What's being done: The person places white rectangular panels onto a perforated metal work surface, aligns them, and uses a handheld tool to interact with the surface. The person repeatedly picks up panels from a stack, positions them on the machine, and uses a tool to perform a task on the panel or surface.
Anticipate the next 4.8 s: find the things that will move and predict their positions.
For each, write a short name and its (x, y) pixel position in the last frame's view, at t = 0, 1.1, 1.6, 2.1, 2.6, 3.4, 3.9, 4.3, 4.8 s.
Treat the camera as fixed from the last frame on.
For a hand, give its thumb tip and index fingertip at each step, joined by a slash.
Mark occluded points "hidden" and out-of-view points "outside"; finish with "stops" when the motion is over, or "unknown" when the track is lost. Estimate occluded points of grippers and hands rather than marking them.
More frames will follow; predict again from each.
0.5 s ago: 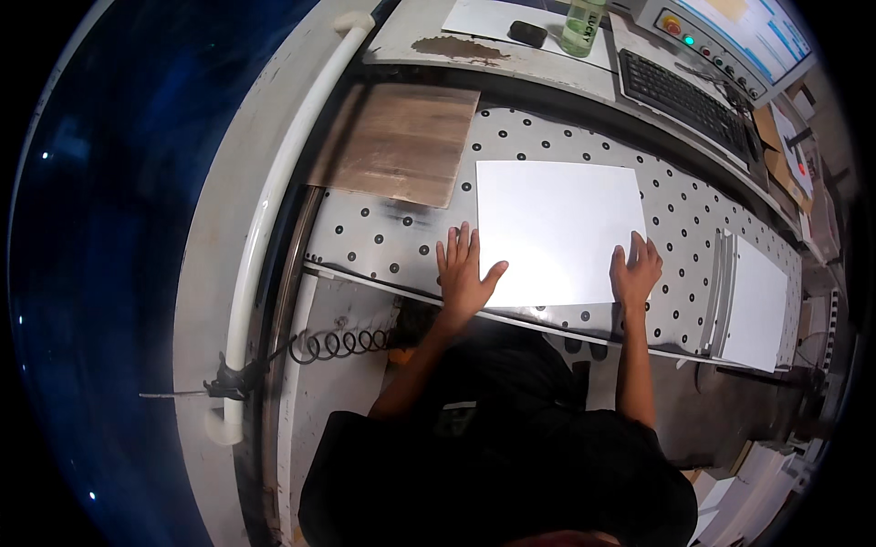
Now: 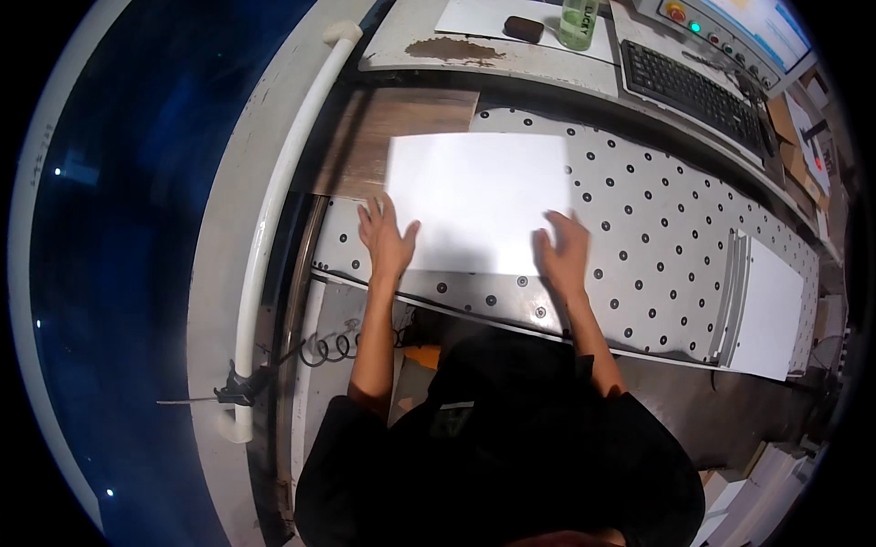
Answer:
single white panel: (479, 202) (352, 130) (350, 132) (344, 134) (345, 129) (351, 132) (361, 129) (361, 128) (330, 144)
left hand: (414, 221)/(384, 196) (367, 156)/(348, 138) (350, 176)/(319, 182) (346, 188)/(317, 190) (345, 186)/(315, 189) (350, 184)/(320, 186) (355, 171)/(329, 173) (353, 164)/(329, 168) (349, 199)/(327, 189)
right hand: (542, 234)/(552, 215) (529, 251)/(527, 233) (464, 235)/(466, 194) (441, 226)/(440, 192) (371, 218)/(379, 177) (371, 221)/(379, 176) (378, 207)/(381, 174) (444, 298)/(442, 272) (479, 347)/(476, 325)

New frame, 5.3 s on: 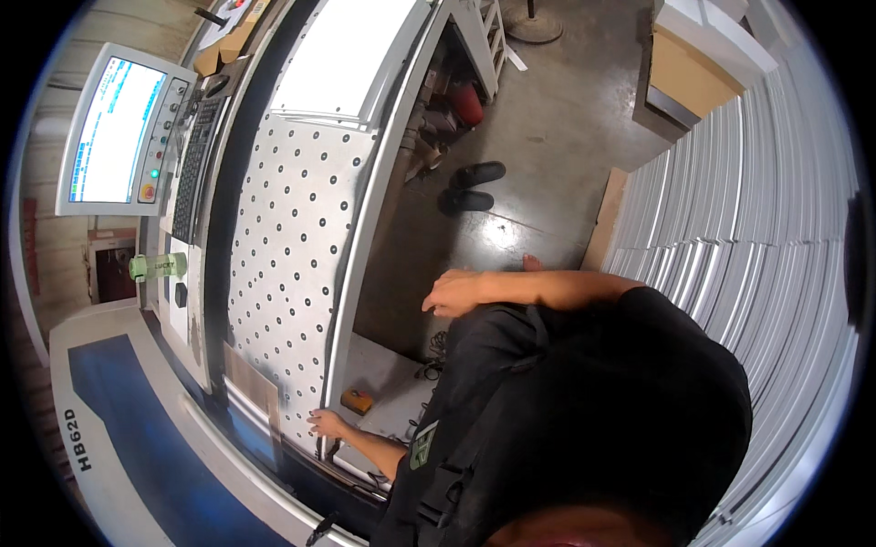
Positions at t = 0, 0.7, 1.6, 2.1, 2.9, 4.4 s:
stack of white panels: (345, 57) (345, 57) (353, 59) (347, 61) (360, 81) (325, 50)
left hand: (312, 409)/(307, 419) (289, 271)/(276, 287) (332, 109)/(311, 125) (323, 118)/(310, 133) (326, 136)/(310, 142) (264, 141)/(256, 137)
right hand: (439, 313)/(426, 308) (395, 105)/(388, 106) (397, 6)/(410, 10) (391, 12)/(407, 17) (425, 32)/(446, 35) (411, 22)/(413, 20)

